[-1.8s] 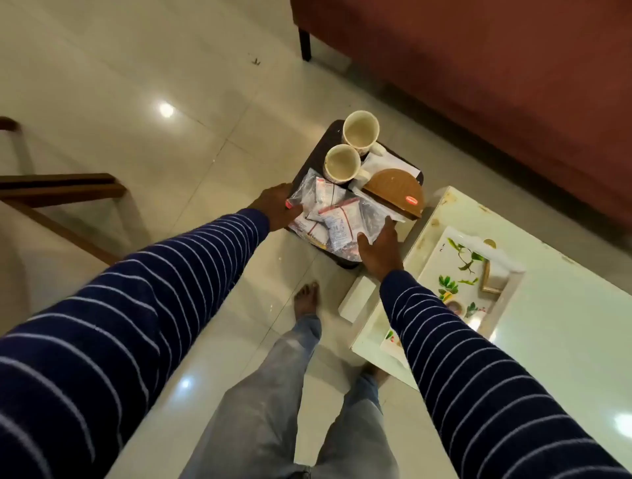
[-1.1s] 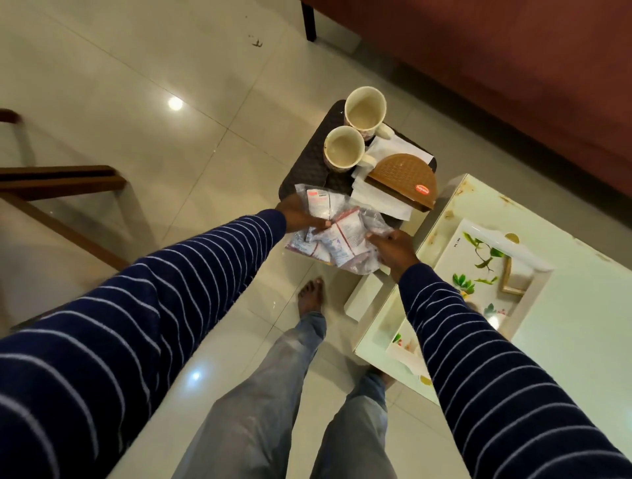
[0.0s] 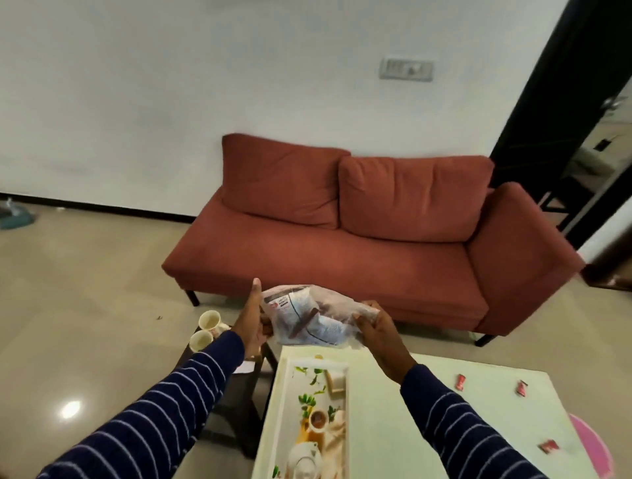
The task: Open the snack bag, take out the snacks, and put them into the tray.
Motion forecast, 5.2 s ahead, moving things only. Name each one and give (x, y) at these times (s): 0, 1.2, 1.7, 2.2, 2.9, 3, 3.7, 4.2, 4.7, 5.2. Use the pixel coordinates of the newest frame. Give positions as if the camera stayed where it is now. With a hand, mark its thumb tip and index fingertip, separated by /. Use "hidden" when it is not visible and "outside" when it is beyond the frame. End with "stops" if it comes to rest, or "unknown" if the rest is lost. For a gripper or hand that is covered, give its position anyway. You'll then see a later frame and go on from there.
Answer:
clear zip bag with red seal: (316, 316) (490, 259) (563, 281) (542, 284) (513, 284) (519, 278) (561, 222) (513, 252) (575, 243) (491, 216)
salted peanuts packet: (290, 308) (448, 276) (510, 291) (484, 295) (534, 274) (543, 270) (591, 250) (494, 285) (607, 296) (515, 255)
left hand: (259, 282)/(286, 306) (465, 189)/(483, 187) (519, 210)/(550, 225) (510, 186)/(489, 211) (535, 196)/(525, 209) (513, 199)/(502, 188) (471, 176)/(467, 156) (562, 130)/(566, 118) (542, 90)/(553, 98) (495, 50)/(491, 70)
right hand: (354, 316)/(353, 317) (575, 269)/(562, 248) (612, 168)/(604, 206) (570, 154)/(530, 191) (503, 199)/(501, 196) (533, 192)/(514, 191) outside (573, 127)/(557, 104) (572, 111)/(558, 118) (619, 174)/(602, 174)

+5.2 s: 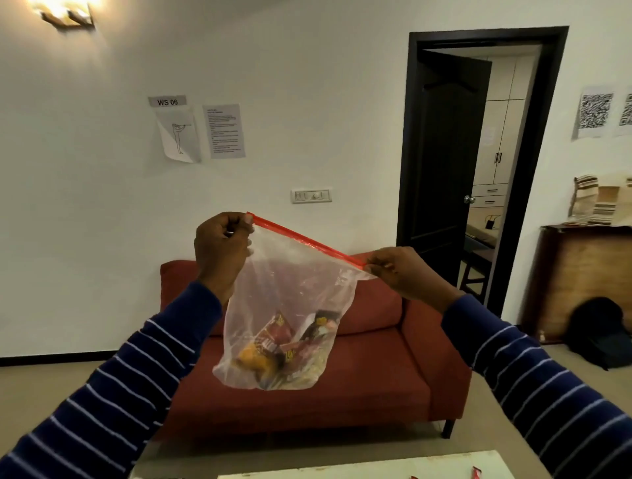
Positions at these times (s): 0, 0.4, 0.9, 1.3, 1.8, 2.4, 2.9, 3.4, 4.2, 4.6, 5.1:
clear zip bag with red seal: (288, 308) (291, 323) (323, 336) (337, 354) (310, 370) (298, 449) outside outside outside outside outside
red and yellow aloo bhujia packet: hidden hidden hidden hidden hidden hidden hidden (227, 471) outside outside outside
salted peanuts packet: (318, 334) (310, 360) (348, 376) (361, 403) hidden hidden hidden hidden hidden hidden hidden
left hand: (247, 216)/(253, 224) (276, 227)/(280, 234) (279, 244)/(281, 248) (299, 307)/(291, 280) (297, 318)/(304, 293) (287, 412)/(300, 376) outside/(233, 470) outside outside outside outside
right hand: (366, 267)/(363, 267) (356, 269)/(351, 270) (320, 271)/(321, 275) (317, 276)/(319, 282) (315, 282)/(311, 273) (280, 431)/(272, 420) outside (255, 456)/(237, 449) outside outside outside

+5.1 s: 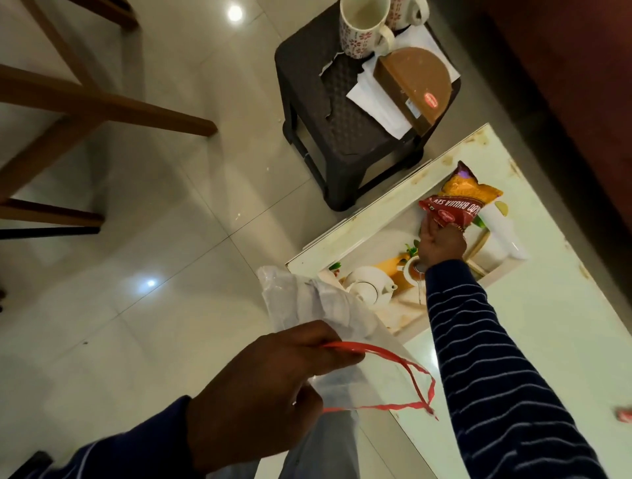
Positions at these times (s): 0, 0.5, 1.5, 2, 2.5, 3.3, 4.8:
clear zip bag with red seal: (344, 341) (364, 329) (400, 310) (402, 311) (401, 296) (400, 329) (452, 341)
salted peanuts packet: hidden hidden hidden (410, 321) (507, 339) (493, 243) (514, 224)
red and yellow aloo bhujia packet: hidden hidden hidden hidden (403, 315) hidden (441, 367)
left hand: (327, 400)/(368, 359) (349, 374)/(393, 346) (412, 376)/(453, 327) (407, 343)/(433, 284) (382, 322)/(408, 262) (367, 343)/(409, 301) (433, 359)/(468, 306)
right hand: (445, 217)/(442, 220) (495, 186)/(493, 180) unknown

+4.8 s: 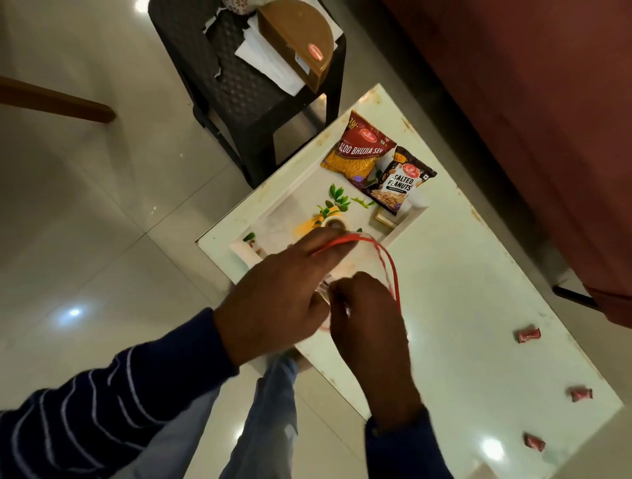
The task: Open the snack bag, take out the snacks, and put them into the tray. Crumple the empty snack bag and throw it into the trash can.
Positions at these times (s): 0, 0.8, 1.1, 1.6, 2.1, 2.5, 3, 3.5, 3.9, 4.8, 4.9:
clear zip bag with red seal: (341, 269) (315, 310) (317, 318) (321, 316) (327, 313) (356, 300) (340, 187) hidden hidden hidden hidden
red and yellow aloo bhujia packet: (325, 289) (404, 218) (387, 199) (377, 187) (374, 194) stops
left hand: (326, 290)/(351, 231) (293, 313)/(326, 268) (304, 331)/(343, 294) (318, 312)/(356, 284) (327, 312)/(354, 278) (382, 341)/(388, 304) unknown
right hand: (346, 288)/(337, 279) (412, 211)/(403, 195) (371, 208)/(393, 187) (370, 191)/(393, 187) (407, 215)/(418, 207) (487, 351)/(489, 325) unknown

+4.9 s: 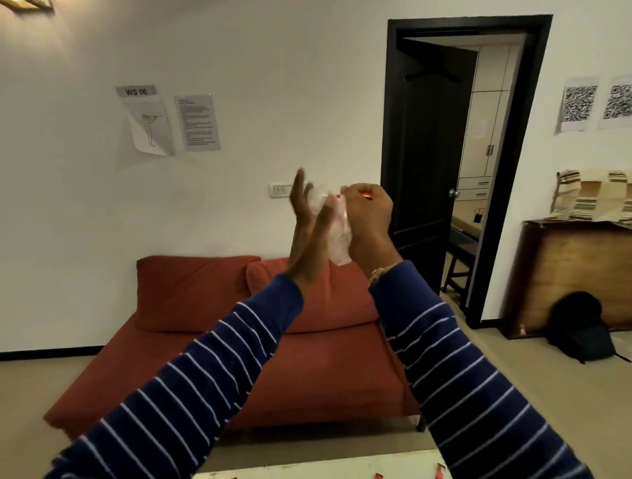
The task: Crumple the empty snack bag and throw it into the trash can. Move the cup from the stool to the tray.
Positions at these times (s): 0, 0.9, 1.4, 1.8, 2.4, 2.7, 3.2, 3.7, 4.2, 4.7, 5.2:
clear zip bag with red seal: (336, 219) (337, 242) (418, 292) (486, 422) outside outside outside outside hidden hidden hidden
left hand: (337, 193)/(326, 174) (307, 218)/(337, 241) (452, 278)/(467, 286) (515, 363)/(539, 381) outside outside outside outside outside outside outside
right hand: (349, 190)/(345, 191) (318, 224)/(317, 245) (460, 269)/(431, 274) (556, 413)/(538, 406) outside outside outside outside outside outside outside

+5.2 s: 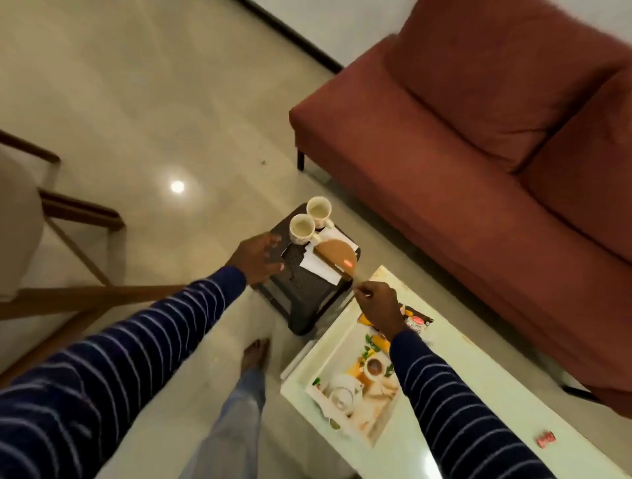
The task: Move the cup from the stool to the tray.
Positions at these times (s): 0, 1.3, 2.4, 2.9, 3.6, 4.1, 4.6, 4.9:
white mug with red flowers: (302, 229) (298, 228) (331, 388) (334, 394) (334, 394) (334, 394) (334, 394) hidden
white mug with red flowers: (319, 211) (319, 211) (319, 211) (319, 211) (319, 210) (318, 209) (366, 323) (389, 391)
left hand: (281, 270)/(277, 244) (303, 243)/(296, 216) (335, 406)/(335, 368) (328, 404)/(332, 356) (314, 225)/(305, 198) (316, 226)/(305, 203) (353, 337)/(350, 307) (374, 402)/(377, 374)
right hand: (359, 291)/(352, 295) (315, 238)/(314, 242) (349, 401)/(348, 402) (366, 402)/(370, 389) (328, 220)/(334, 215) (327, 219)/(326, 222) (380, 340)/(378, 335) (401, 413)/(400, 412)

